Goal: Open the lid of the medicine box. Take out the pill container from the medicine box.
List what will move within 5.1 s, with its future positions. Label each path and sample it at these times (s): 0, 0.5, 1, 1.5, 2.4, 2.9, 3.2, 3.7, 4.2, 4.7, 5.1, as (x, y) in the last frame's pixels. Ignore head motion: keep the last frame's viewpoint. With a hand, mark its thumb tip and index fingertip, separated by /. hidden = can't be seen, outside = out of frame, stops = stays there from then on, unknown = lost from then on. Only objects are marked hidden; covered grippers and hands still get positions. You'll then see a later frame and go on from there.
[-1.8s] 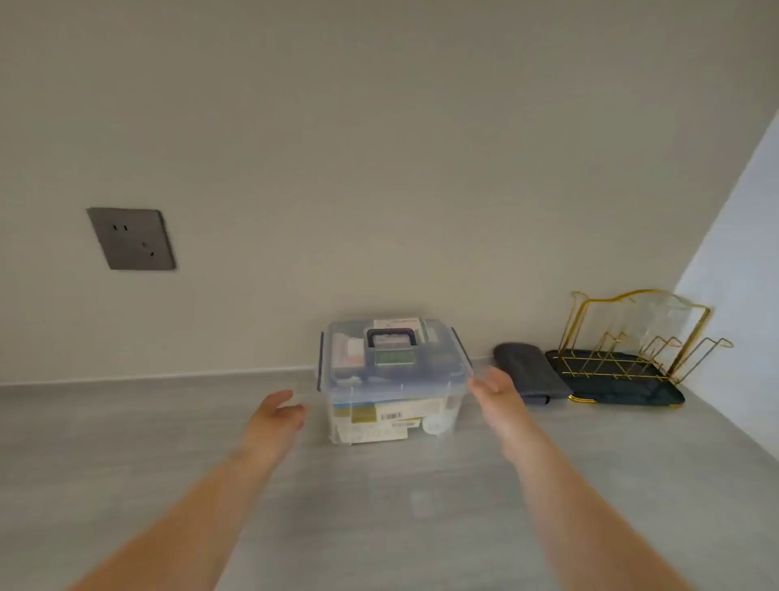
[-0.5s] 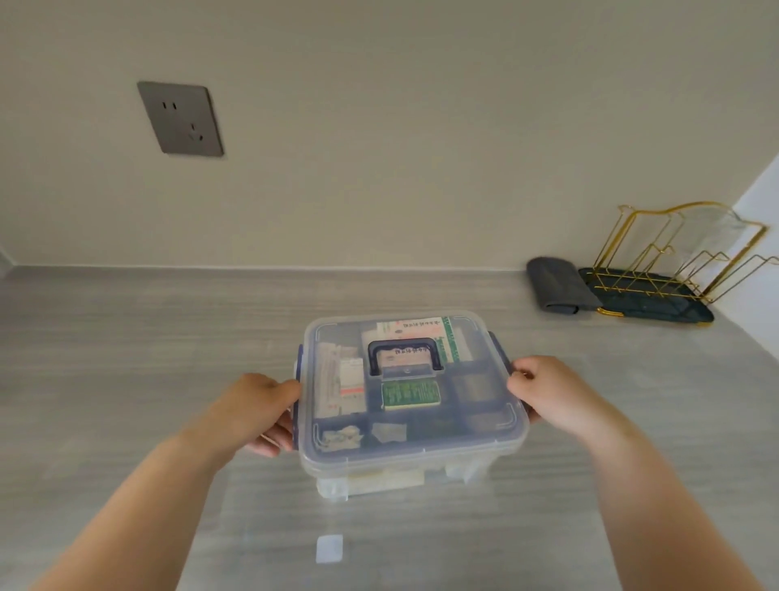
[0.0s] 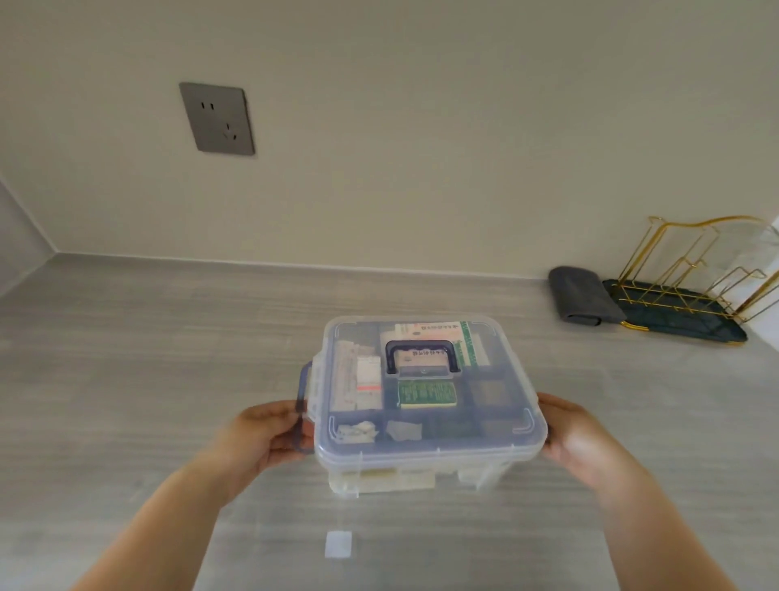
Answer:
clear lid with blue handle: (426, 385) (425, 385) (425, 384) (434, 369) (466, 314) stops
blue compartment tray with bandages: (426, 394) (424, 391) (424, 391) (424, 391) (424, 391) (424, 391) (424, 391) (426, 389) (426, 386) (364, 273) (317, 304)
left hand: (292, 418)/(318, 417) (337, 400)/(328, 368) (360, 492)/(323, 379) (285, 411)/(299, 385) (387, 339)/(368, 297) (374, 365)/(373, 342) (372, 393)/(381, 355) (404, 363)/(409, 349) (394, 366)/(399, 361) (339, 261)/(342, 243) (295, 298)/(299, 288)
right hand: (517, 409)/(499, 401) (461, 428)/(458, 374) (420, 336)/(419, 331) (433, 324)/(412, 306) (475, 293)/(464, 293) (480, 294)/(481, 273) (496, 333)/(485, 325) (503, 345)/(489, 325) (487, 355)/(480, 351) (430, 252)/(423, 251) (369, 281)/(365, 286)

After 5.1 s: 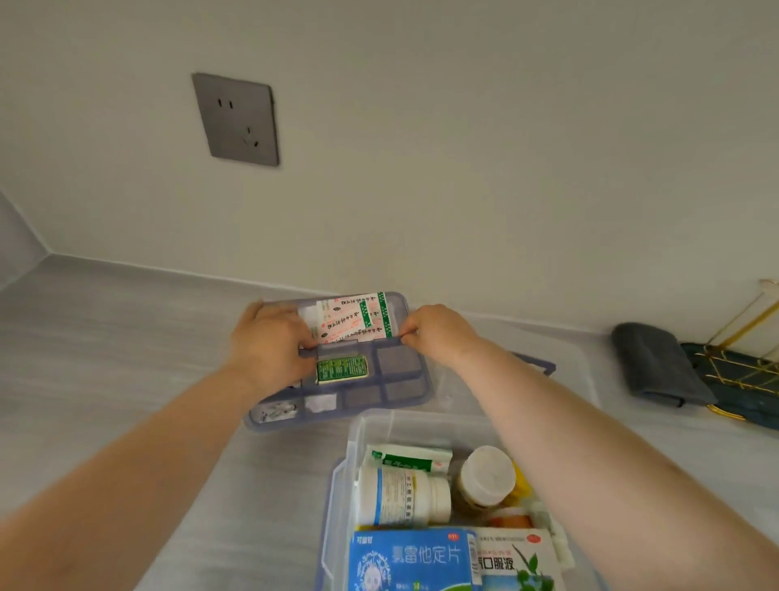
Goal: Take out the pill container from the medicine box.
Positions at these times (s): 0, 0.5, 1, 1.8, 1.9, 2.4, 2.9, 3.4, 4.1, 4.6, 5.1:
blue compartment tray with bandages: (338, 361) (342, 381) (330, 383) stops
blue and green medicine carton: (411, 564) (411, 564) (411, 564) (419, 492) (351, 472) (235, 510) (265, 507) (263, 508) (259, 515) stops
white medicine carton with green landscape: (517, 563) (517, 563) (517, 563) (517, 563) (517, 563) (517, 563) (500, 572) (498, 582) (501, 535) (174, 430) (195, 437)
left hand: (312, 352)/(318, 337) (316, 372)/(319, 363) (335, 405)/(351, 383) (403, 505)/(422, 472) (339, 478)/(343, 468) (218, 519)/(221, 490) (241, 510)/(238, 481) (206, 539)/(202, 495) (115, 584)/(121, 531) (74, 589)/(110, 541) outside/(130, 583)
right hand: (404, 337)/(398, 339) (408, 363)/(398, 339) (516, 377)/(526, 390) (502, 507)/(495, 473) (495, 530)/(488, 474) outside/(481, 526) outside/(476, 517) outside/(465, 548) (487, 526)/(481, 440) (157, 431)/(173, 375) (253, 444)/(253, 380)

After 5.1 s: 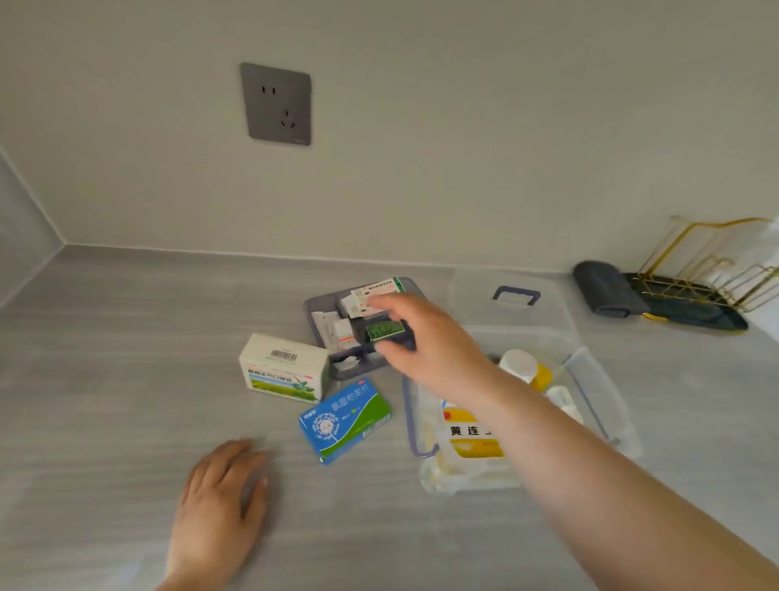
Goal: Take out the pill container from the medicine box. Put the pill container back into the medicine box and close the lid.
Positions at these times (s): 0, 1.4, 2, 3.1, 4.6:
white medicine carton with green landscape: (286, 368) (286, 368) hidden (283, 368) (547, 414)
yellow medicine carton: (472, 431) (526, 406) (383, 380) (171, 481) (185, 474)
left hand: (264, 479)/(268, 473) (490, 422)/(477, 375) (322, 385)/(311, 343) (211, 453)/(213, 469) (447, 381)/(490, 317)
right hand: (374, 338)/(363, 297) (533, 393)/(520, 372) (437, 336)/(417, 307) (299, 395)/(297, 333) (564, 413)/(531, 373)

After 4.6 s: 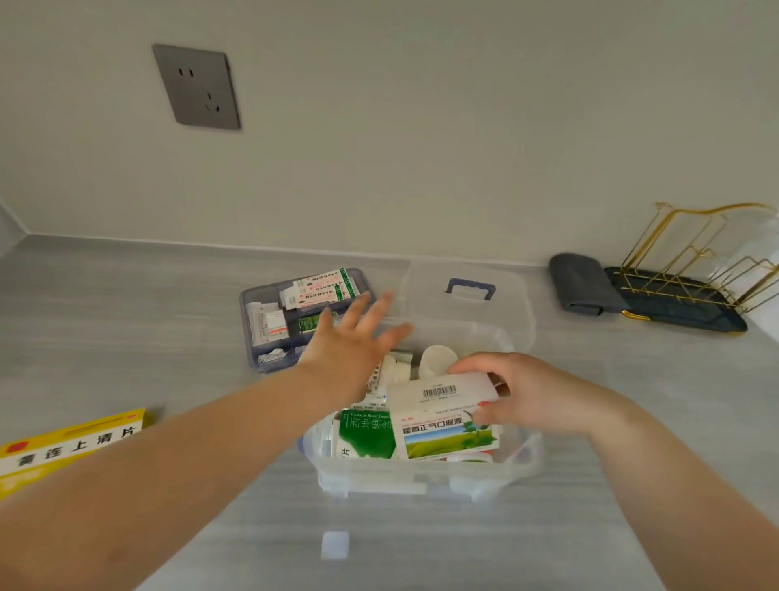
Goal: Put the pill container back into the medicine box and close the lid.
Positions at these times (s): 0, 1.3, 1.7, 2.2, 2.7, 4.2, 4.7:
blue compartment tray with bandages: (307, 319) (307, 319) (307, 319) (307, 319) (307, 319) (246, 242) (413, 357)
blue and green medicine carton: hidden (269, 410) (295, 337) (406, 430) (398, 433) (381, 430) (381, 430)
white medicine carton with green landscape: (444, 417) (375, 431) (375, 431) (375, 431) (375, 431) (375, 431) hidden
left hand: (359, 377)/(406, 309) (269, 430)/(248, 375) (290, 378)/(271, 308) (405, 448)/(428, 400) (393, 411)/(401, 409) (188, 279)/(192, 276) (336, 370)/(343, 377)
right hand: (464, 417)/(437, 371) (466, 362)/(451, 332) (499, 359)/(484, 325) (494, 362)/(474, 341) (498, 364)/(478, 340) (483, 343)/(487, 320) (502, 339)/(502, 311)

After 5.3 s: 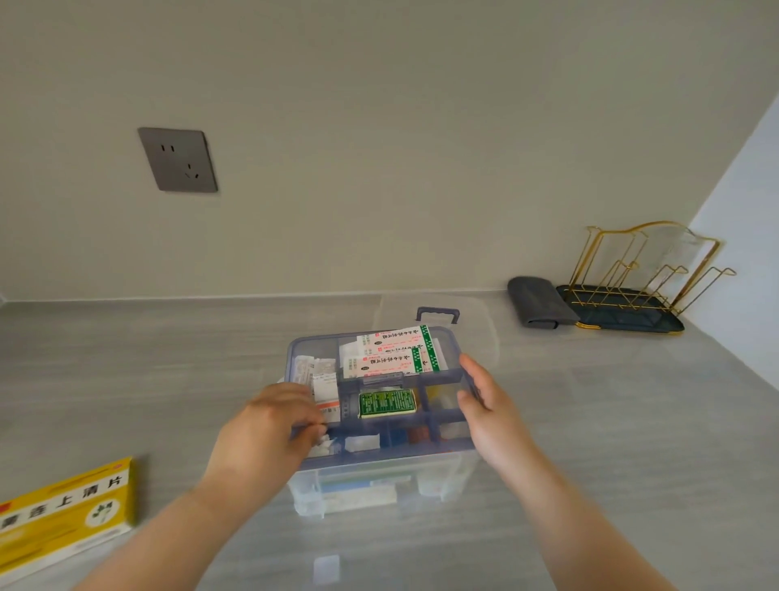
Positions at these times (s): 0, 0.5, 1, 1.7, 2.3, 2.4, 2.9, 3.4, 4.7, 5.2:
clear lid with blue handle: (436, 323) (436, 323) (436, 323) (433, 322) (442, 294) (409, 326) (377, 393) (378, 392) (377, 394) (383, 396)
left hand: (313, 434)/(323, 436) (326, 408)/(327, 389) (292, 385)/(279, 353) (328, 358)/(327, 327) (276, 377)/(265, 365) (264, 394)/(262, 394) (257, 394)/(289, 402) (300, 392)/(278, 366) (299, 400)/(289, 359) (345, 400)/(337, 357)
right hand: (459, 384)/(454, 348) (453, 394)/(453, 357) (453, 368)/(456, 344) (449, 311)/(438, 312) (449, 259)/(445, 255) (417, 285)/(411, 278) (379, 361)/(364, 360) (370, 371)/(359, 361) (371, 360)/(378, 328) (464, 375)/(450, 389)

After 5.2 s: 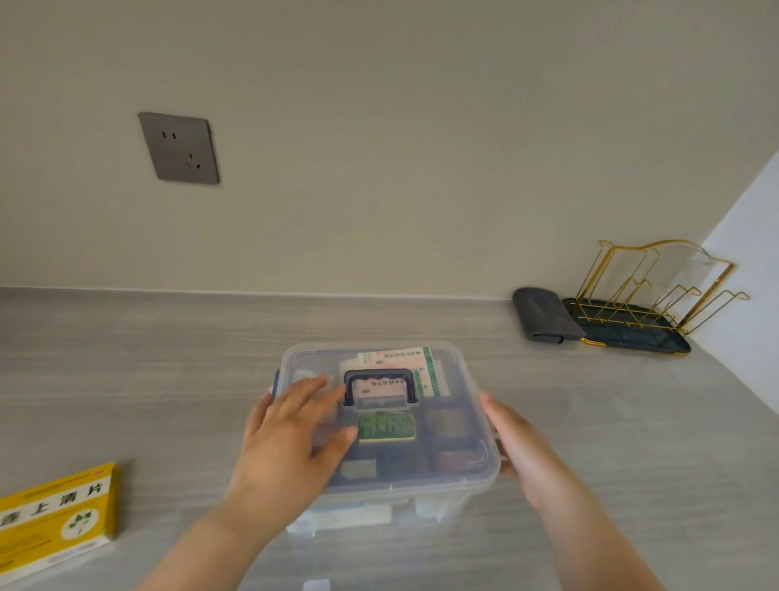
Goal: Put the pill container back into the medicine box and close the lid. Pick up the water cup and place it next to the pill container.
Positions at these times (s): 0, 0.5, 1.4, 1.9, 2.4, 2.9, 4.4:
clear plastic medicine box: (383, 461) (383, 458) (385, 386) (392, 335) (393, 342) stops
clear lid with blue handle: (386, 414) (384, 413) (387, 351) (394, 302) stops
blue compartment tray with bandages: (386, 423) (384, 422) (387, 357) (394, 307) stops
blue and green medicine carton: hidden hidden (366, 424) (379, 361) stops
clear glass water cup: hidden hidden hidden hidden hidden outside (733, 475)
left hand: (346, 417)/(339, 369) (355, 475)/(333, 392) (367, 407)/(355, 344) (370, 341)/(364, 295) (351, 397)/(352, 369) (508, 491)/(513, 468) (437, 505)/(450, 472)
right hand: (471, 394)/(455, 406) (461, 413)/(474, 388) (456, 351)/(463, 327) (453, 300)/(456, 287) (480, 360)/(496, 342) (735, 546)/outside (673, 489)/(750, 453)

